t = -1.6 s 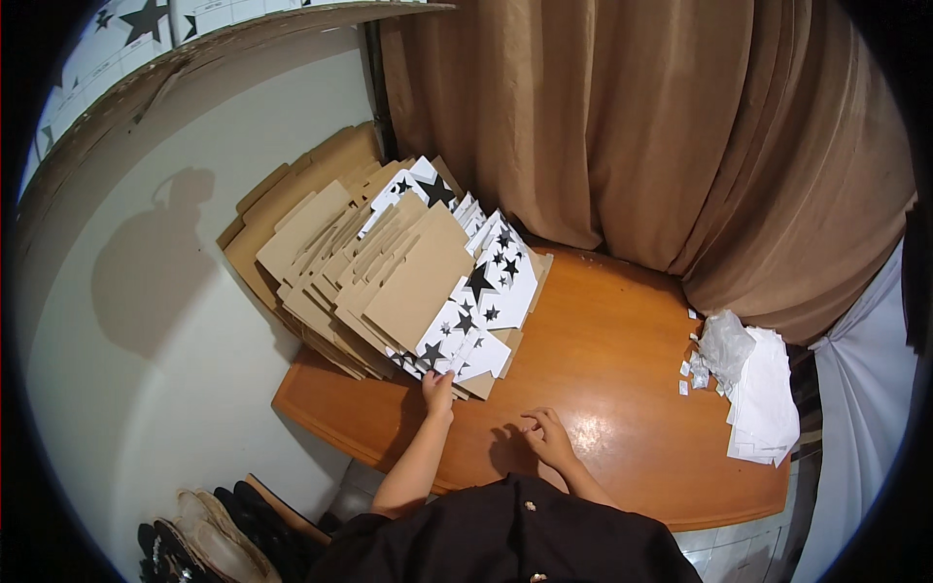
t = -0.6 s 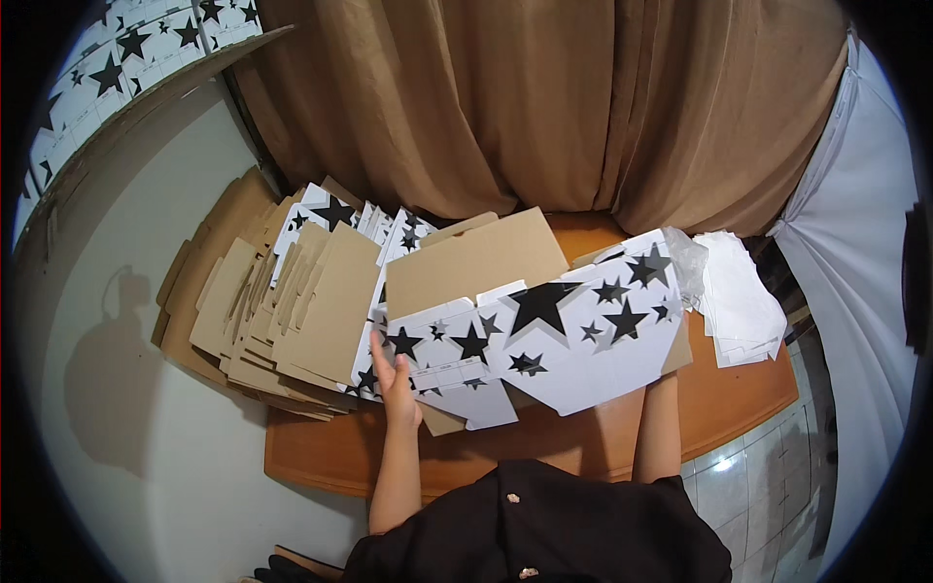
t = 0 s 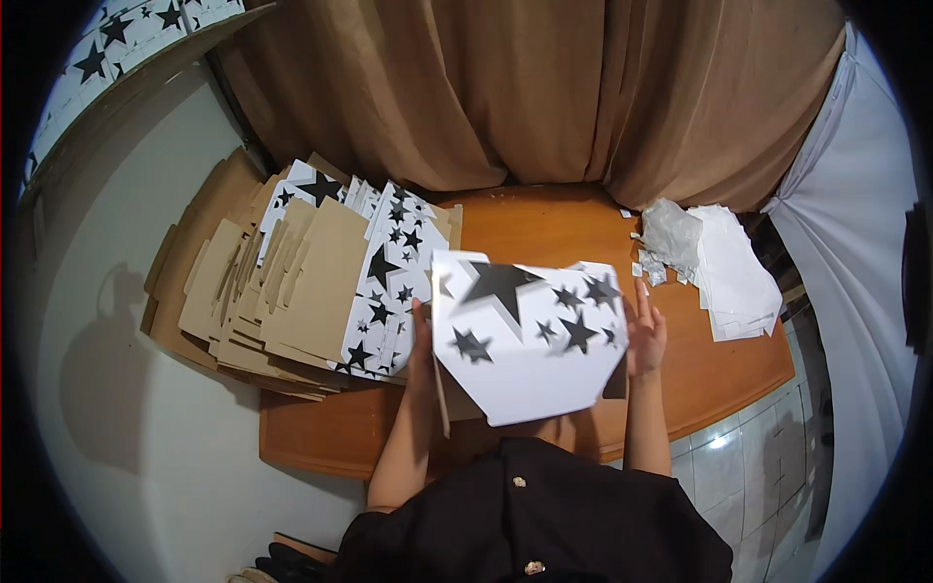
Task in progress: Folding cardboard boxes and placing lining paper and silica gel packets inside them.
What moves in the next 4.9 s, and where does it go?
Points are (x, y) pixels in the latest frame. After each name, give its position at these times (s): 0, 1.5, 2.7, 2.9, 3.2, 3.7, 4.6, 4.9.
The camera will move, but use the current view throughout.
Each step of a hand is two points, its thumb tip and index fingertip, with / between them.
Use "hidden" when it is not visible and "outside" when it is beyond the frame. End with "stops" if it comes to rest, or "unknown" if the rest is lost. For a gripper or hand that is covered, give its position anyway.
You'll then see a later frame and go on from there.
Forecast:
star-patterned cardboard shoe box: (528, 332) (530, 346) (531, 387) (531, 385) (541, 376) (536, 364) (538, 356) (539, 356)
left hand: (426, 329)/(429, 310) (446, 317)/(451, 309) (440, 328)/(469, 337) (450, 319)/(476, 327) (463, 318)/(481, 324) (393, 325)/(400, 316) (502, 375)/(496, 342) (518, 365)/(506, 322)
right hand: (656, 310)/(634, 282) (613, 310)/(590, 304) (592, 325)/(573, 339) (597, 325)/(582, 333) (606, 326)/(598, 333) (633, 332)/(638, 301) (628, 346)/(603, 316) (615, 336)/(620, 293)

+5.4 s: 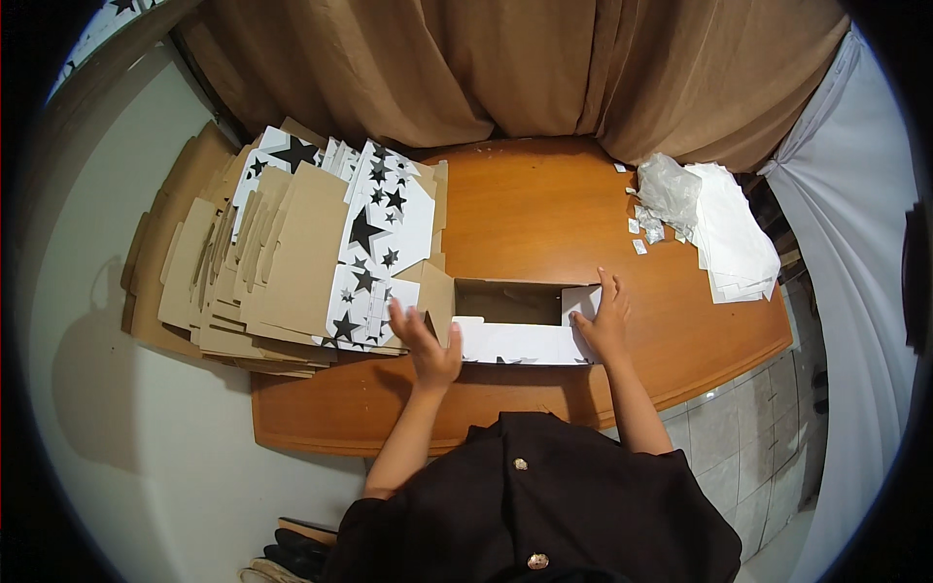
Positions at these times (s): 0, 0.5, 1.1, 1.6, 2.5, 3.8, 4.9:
star-patterned cardboard shoe box: (522, 326) (523, 318) (526, 327) (526, 320) (566, 299) (596, 297) (617, 280)
left hand: (455, 327)/(418, 302) (459, 350)/(445, 320) (485, 343)/(477, 322) (483, 312)/(447, 276) (512, 363)/(494, 326) (630, 367)/(632, 344) (566, 373)/(554, 346)
right hand: (578, 314)/(599, 276) (583, 300)/(584, 279) (591, 297)/(592, 281) (569, 312)/(596, 280) (633, 359)/(641, 337) (715, 351)/(711, 341) (663, 345)/(662, 334)

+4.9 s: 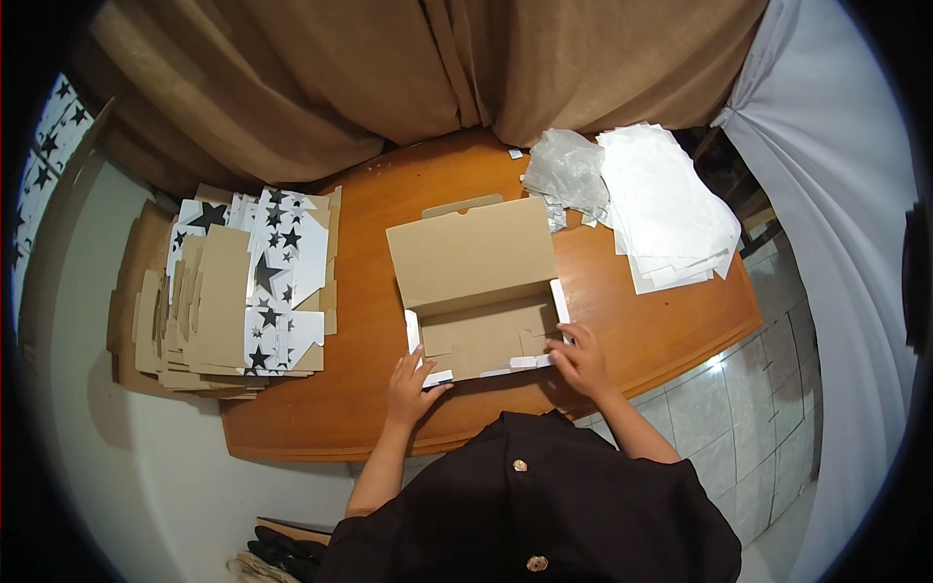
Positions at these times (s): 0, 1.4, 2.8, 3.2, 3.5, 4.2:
star-patterned cardboard shoe box: (481, 291) (413, 258) (413, 258) (413, 258) (413, 258) (485, 275)
white lining paper sheet: (666, 201) (668, 198) (490, 292) (490, 300) (492, 306) (505, 325)
left hand: (449, 387)/(432, 361) (448, 344)/(429, 320) (417, 244)/(409, 254) (509, 308)/(523, 274) (515, 342)/(533, 317) (528, 336)/(545, 316)
right hand: (554, 355)/(551, 343) (650, 245)/(652, 238) (555, 333)/(568, 347) (553, 337)/(564, 337) (561, 336)/(567, 323) (552, 359)/(551, 353)

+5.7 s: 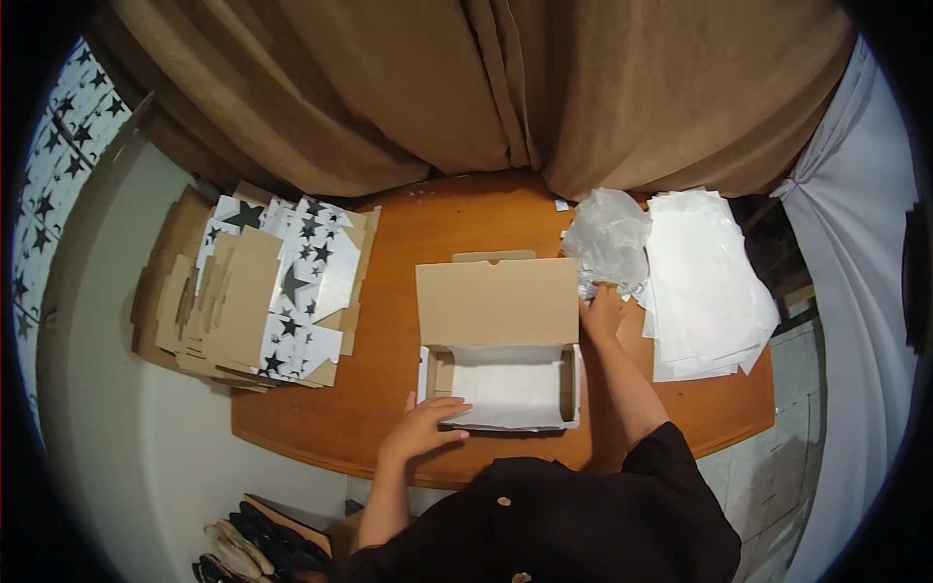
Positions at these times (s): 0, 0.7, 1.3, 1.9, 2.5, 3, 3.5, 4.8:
small silica gel packet: (599, 291) (609, 328) (584, 342) (558, 355) (531, 368) (509, 378) hidden hidden
left hand: (469, 439)/(468, 412) (480, 375)/(473, 367) (489, 348)/(486, 327) (480, 359)/(484, 351) (481, 350)/(484, 347) (481, 379)/(490, 367) (469, 342)/(476, 330) (432, 400)/(424, 375)
right hand: (581, 297)/(592, 288) (617, 334)/(616, 336) unknown

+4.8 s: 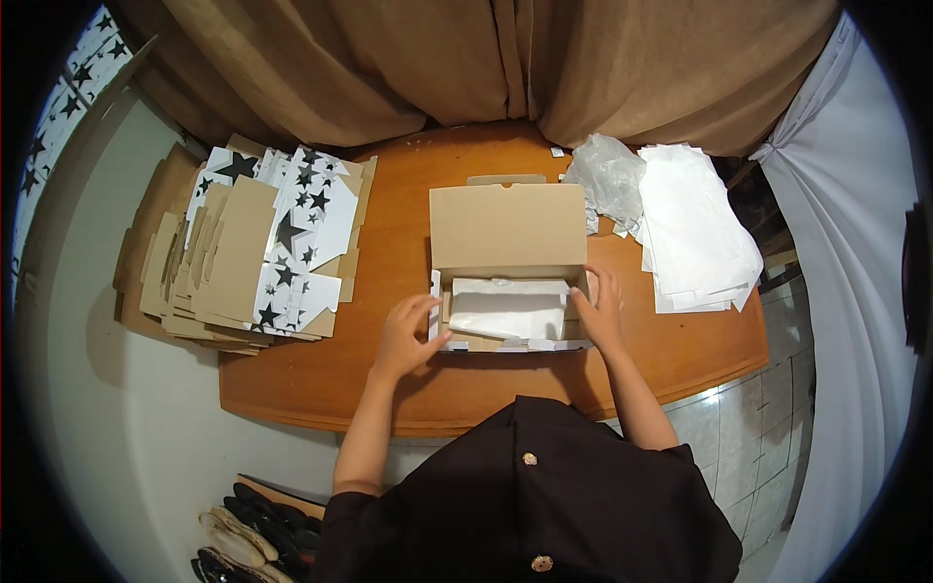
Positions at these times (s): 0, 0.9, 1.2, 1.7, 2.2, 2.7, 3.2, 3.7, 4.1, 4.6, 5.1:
star-patterned cardboard shoe box: (510, 267) (510, 267) (510, 267) (510, 267) (510, 267) (508, 264) (504, 258) (507, 296) stops
left hand: (449, 331)/(439, 305) (484, 322)/(491, 317) (484, 330)/(487, 320) (483, 327)/(486, 323) (457, 312)/(454, 296) (468, 350)/(462, 336) (469, 347)/(463, 335) (493, 358)/(485, 341) (496, 363)/(497, 357) (471, 341)/(455, 317) (477, 346)/(470, 323)
right hand: (576, 295)/(589, 270) (543, 291)/(531, 279) (521, 307)/(509, 285) (519, 305)/(514, 288) (582, 285)/(585, 265) (572, 323)/(579, 293) (568, 209)/(588, 199) (547, 322)/(599, 268) (543, 335)/(577, 294) (546, 338)/(567, 308) (520, 356)/(517, 347)

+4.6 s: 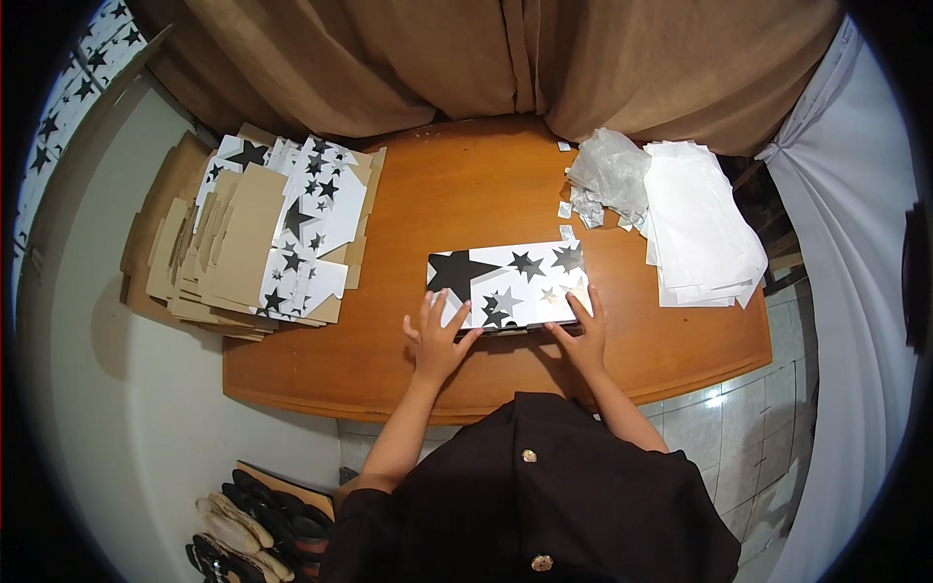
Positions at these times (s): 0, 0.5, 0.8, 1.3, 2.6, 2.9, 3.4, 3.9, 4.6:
star-patterned cardboard shoe box: (507, 289) (508, 287) (509, 288) (509, 282) (391, 346) (322, 446) outside hidden hidden
left hand: (474, 329)/(458, 306) (480, 334)/(473, 311) (481, 334)/(474, 313) (479, 330)/(475, 311) (389, 429)/(350, 393) (358, 541)/(319, 512) unknown
right hand: (549, 328)/(569, 298) (522, 345)/(519, 336) (521, 344)/(515, 335) (515, 326)/(512, 311) (449, 428)/(449, 359) (419, 519)/(394, 458) outside unknown

